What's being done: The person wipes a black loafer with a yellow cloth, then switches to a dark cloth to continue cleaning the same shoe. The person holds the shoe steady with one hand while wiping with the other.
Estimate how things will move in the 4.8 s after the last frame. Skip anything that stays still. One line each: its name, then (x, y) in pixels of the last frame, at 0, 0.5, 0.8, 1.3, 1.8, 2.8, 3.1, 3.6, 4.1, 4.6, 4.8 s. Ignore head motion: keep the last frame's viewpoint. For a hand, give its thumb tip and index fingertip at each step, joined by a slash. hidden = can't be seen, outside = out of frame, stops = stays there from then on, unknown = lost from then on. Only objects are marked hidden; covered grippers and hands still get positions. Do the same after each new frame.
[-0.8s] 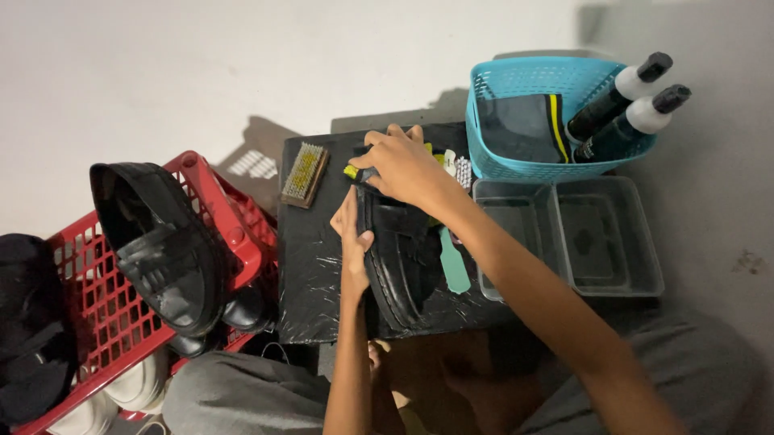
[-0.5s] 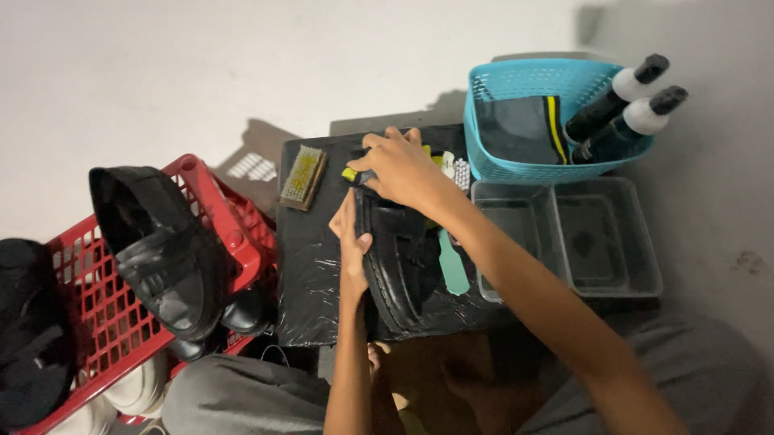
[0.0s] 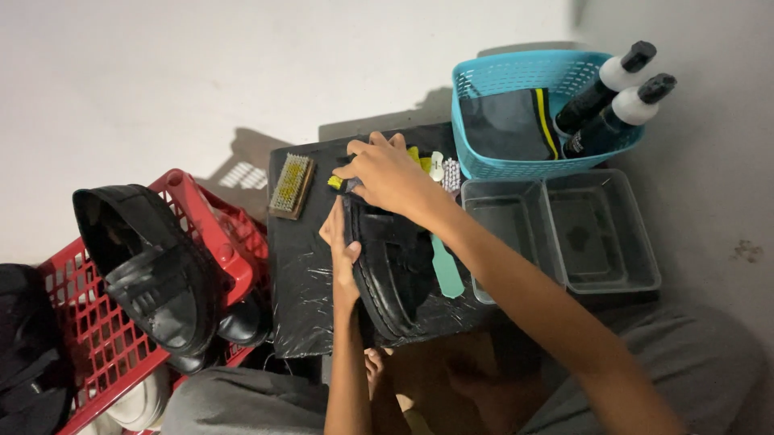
right hand: (356, 186)/(345, 176) (356, 185)/(344, 174) (351, 180)/(347, 170) (355, 187)/(352, 171) (355, 184)/(343, 173) (342, 180)/(350, 177) (350, 179)/(354, 172) (321, 187)/(343, 173) (319, 177)/(331, 169) (330, 187)/(343, 177) (320, 187)/(342, 178)

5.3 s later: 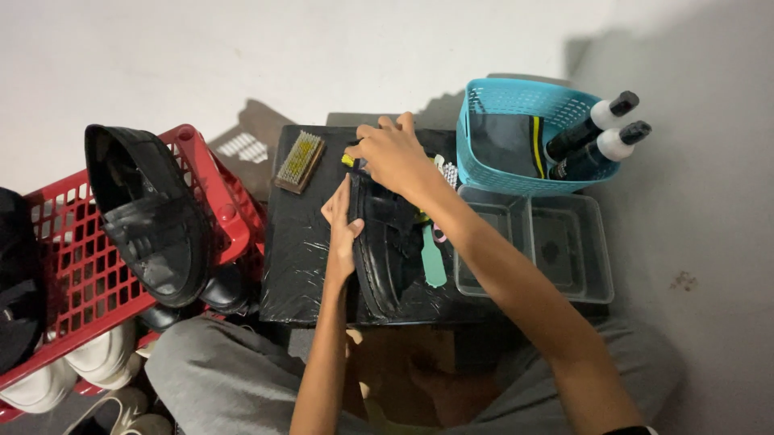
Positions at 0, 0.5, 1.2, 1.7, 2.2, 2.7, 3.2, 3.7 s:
right hand: (343, 163)/(361, 152) (361, 172)/(363, 165) (364, 174)/(354, 164) (365, 157)/(358, 147) (363, 158)/(359, 148) (367, 161)/(360, 153) (360, 149)/(360, 154) (358, 158)/(369, 155)

